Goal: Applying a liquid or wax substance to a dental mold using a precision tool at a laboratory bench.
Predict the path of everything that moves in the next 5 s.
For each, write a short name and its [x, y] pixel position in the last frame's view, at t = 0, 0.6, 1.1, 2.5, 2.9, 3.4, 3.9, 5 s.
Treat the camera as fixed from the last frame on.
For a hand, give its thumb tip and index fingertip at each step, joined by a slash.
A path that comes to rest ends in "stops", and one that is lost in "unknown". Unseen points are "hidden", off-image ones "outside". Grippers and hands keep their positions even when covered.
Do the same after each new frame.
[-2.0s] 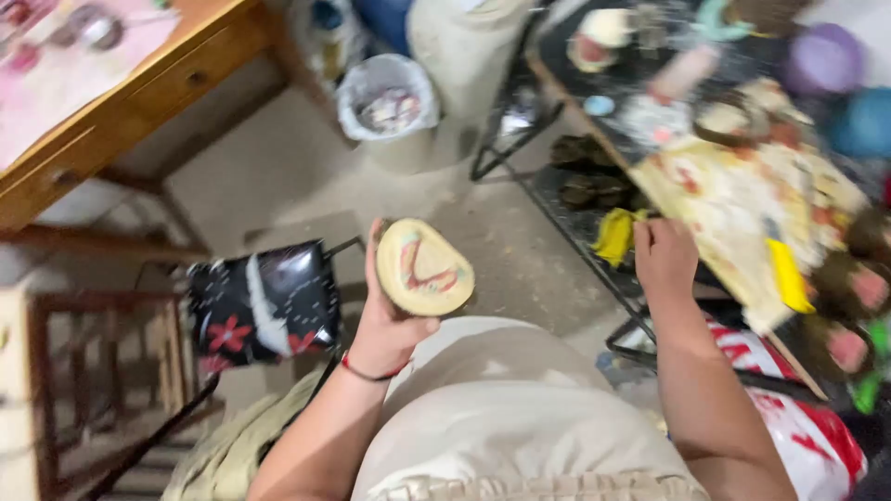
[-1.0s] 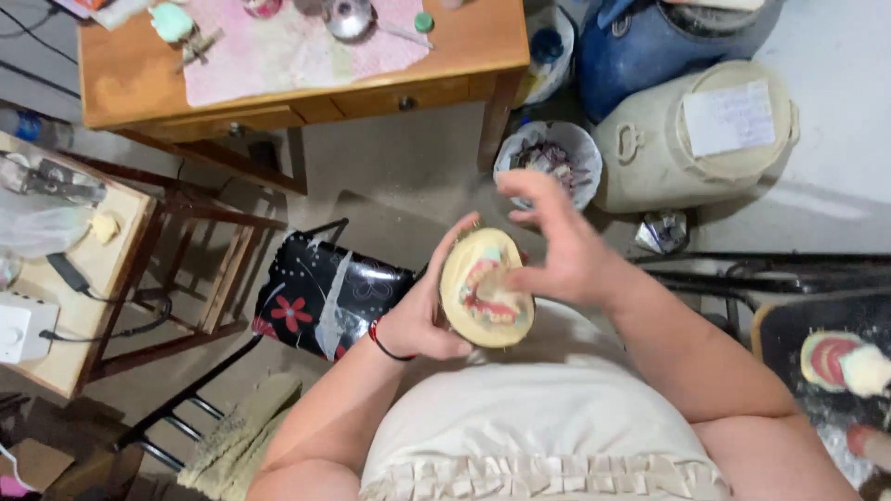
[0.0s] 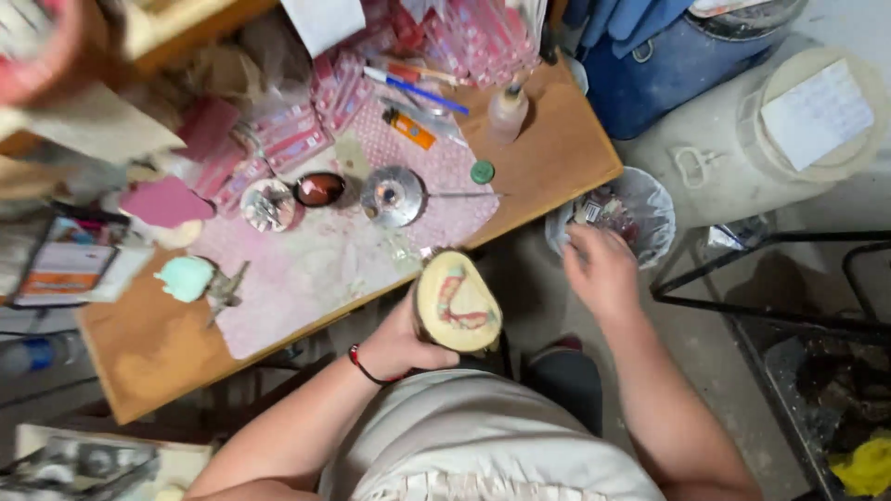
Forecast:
dental mold in metal flask: [457, 302] [372, 367] [359, 283] [340, 275] [340, 280] stops
metal wax carving tool: [465, 195] [465, 195] [463, 204] [434, 213] stops
left hand: [460, 367]/[453, 270] [381, 423]/[389, 345] [366, 334]/[354, 250] [338, 323]/[340, 237] [335, 326]/[337, 234] [339, 329]/[346, 244] [340, 329]/[337, 236] [338, 328]/[337, 235]
right hand: [567, 245]/[568, 230] [463, 222]/[459, 228] [472, 204]/[471, 214] [425, 211]/[421, 201] [437, 207]/[424, 199] stops

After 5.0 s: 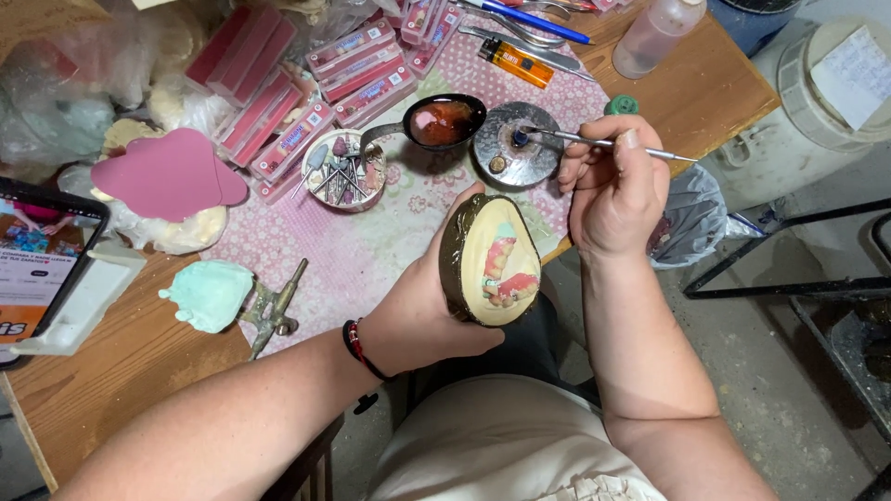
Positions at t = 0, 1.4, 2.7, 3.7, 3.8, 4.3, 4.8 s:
metal wax carving tool: [613, 145] [613, 147] [613, 290] [614, 302] [614, 301] [601, 305] [603, 317]
left hand: [500, 330]/[476, 187] [501, 329]/[483, 188] [498, 334]/[479, 186] [498, 332]/[483, 187] [497, 332]/[481, 187] [498, 341]/[483, 188] [501, 350]/[492, 195]
right hand: [626, 133]/[591, 132] [631, 134]/[594, 134] [629, 292]/[590, 288] [619, 302]/[578, 303] [620, 304]/[578, 299] [629, 314]/[576, 306] [640, 337]/[585, 319]

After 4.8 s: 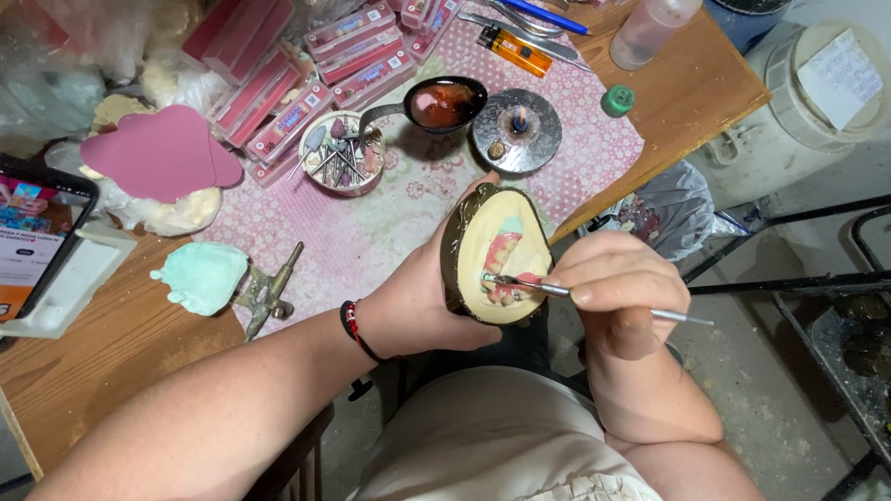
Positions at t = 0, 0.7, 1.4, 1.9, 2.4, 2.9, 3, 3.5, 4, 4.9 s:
dental mold in metal flask: [500, 255] [499, 259] [499, 260] [498, 259] [500, 258] [502, 265] [503, 265] [502, 268] [480, 265] [497, 293]
metal wax carving tool: [599, 299] [592, 312] [592, 312] [592, 297] [598, 292] [607, 306] [604, 306] [661, 172] [596, 119] [652, 234]
left hand: [497, 334]/[489, 180] [501, 340]/[503, 197] [501, 340]/[512, 217] [499, 338]/[511, 217] [497, 341]/[517, 229] [495, 346]/[512, 225] [495, 344]/[513, 224] [491, 349]/[517, 221] [437, 269]/[497, 253] [464, 279]/[535, 244]
right hand: [635, 317]/[581, 302] [634, 349]/[562, 304] [621, 331]/[558, 307] [615, 317]/[560, 299] [614, 312]/[563, 294] [622, 327]/[568, 308] [617, 322]/[563, 306] [668, 158]/[645, 153] [613, 105]/[585, 111] [664, 234]/[622, 236]

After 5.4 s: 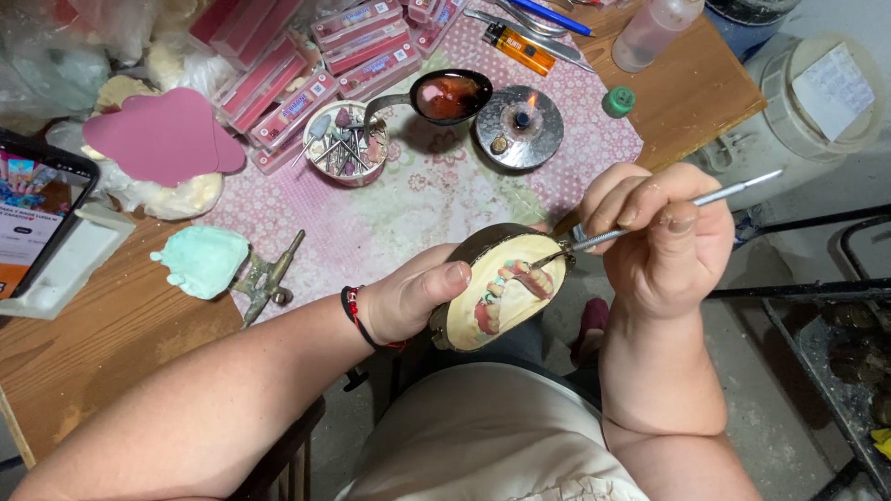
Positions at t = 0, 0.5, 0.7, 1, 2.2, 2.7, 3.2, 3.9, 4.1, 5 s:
dental mold in metal flask: [503, 285] [500, 291] [499, 290] [500, 285] [499, 288] [499, 285] [499, 287] [500, 288] [499, 287] [498, 262]
metal wax carving tool: [654, 220] [606, 220] [604, 218] [657, 226] [599, 210] [660, 259] [644, 229] [623, 219] [623, 227] [593, 129]
left hand: [471, 269]/[529, 279] [469, 267]/[526, 286] [468, 265]/[516, 297] [466, 257]/[520, 290] [465, 258]/[516, 294] [464, 256]/[512, 295] [464, 256]/[506, 299] [465, 257]/[510, 299] [465, 258]/[518, 290] [467, 242]/[513, 274]
right hand: [677, 210]/[632, 221] [647, 190]/[607, 211] [643, 187]/[607, 208] [690, 214]/[643, 222] [634, 179]/[603, 197] [688, 261]/[646, 252] [676, 214]/[638, 225] [660, 199]/[624, 208] [669, 208]/[629, 217] [606, 125]/[581, 108]

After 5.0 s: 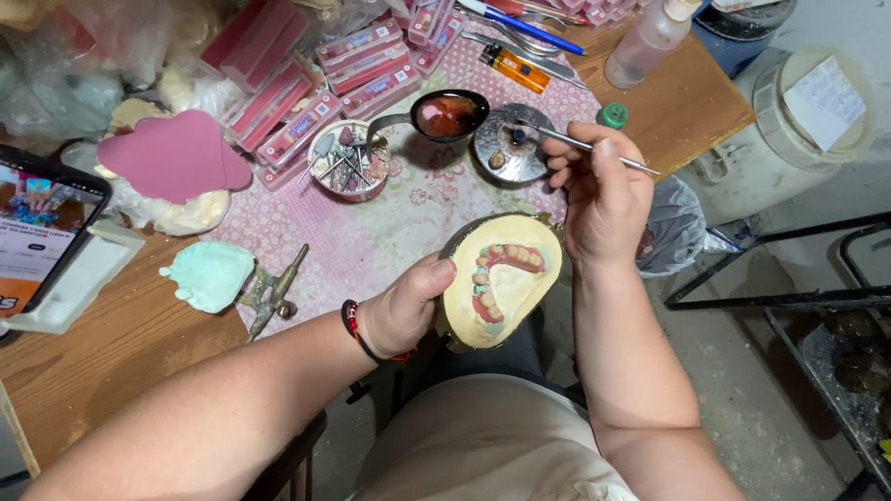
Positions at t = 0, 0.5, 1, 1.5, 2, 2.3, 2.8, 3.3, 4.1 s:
metal wax carving tool: [589, 147] [592, 152] [597, 157] [598, 155] [611, 287] [608, 292] [614, 306] [608, 317] [625, 197]
left hand: [469, 259]/[514, 290] [472, 266]/[526, 262] [471, 268]/[523, 227] [470, 281]/[495, 194] [474, 290]/[500, 196] [477, 290]/[501, 197] [478, 289]/[504, 197] [476, 285]/[500, 196] [466, 270]/[494, 194]
right hand: [601, 144]/[577, 128] [610, 149]/[580, 133] [621, 154]/[587, 139] [620, 149]/[590, 143] [630, 292]/[604, 286] [622, 295]/[597, 288] [626, 312]/[602, 304] [622, 322]/[594, 313] [644, 197]/[609, 182]

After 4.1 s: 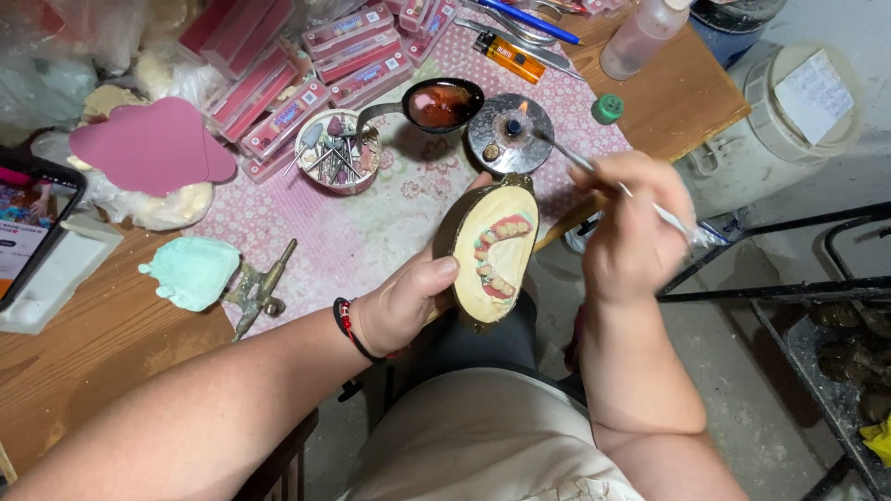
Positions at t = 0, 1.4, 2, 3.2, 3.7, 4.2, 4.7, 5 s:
metal wax carving tool: [618, 186] [593, 148] [593, 148] [594, 282] [599, 287] [595, 266] [579, 274] [557, 290]
left hand: [457, 261]/[485, 183] [452, 251]/[471, 178] [455, 250]/[471, 176] [463, 258]/[485, 176] [461, 258]/[487, 179] [454, 258]/[490, 181] [434, 260]/[493, 183] [432, 260]/[495, 186]
right hand: [638, 186]/[603, 171] [612, 140]/[582, 136] [612, 139]/[581, 136] [611, 290]/[585, 284] [610, 294]/[584, 287] [618, 270]/[592, 268] [633, 293]/[581, 278] [602, 312]/[551, 293]

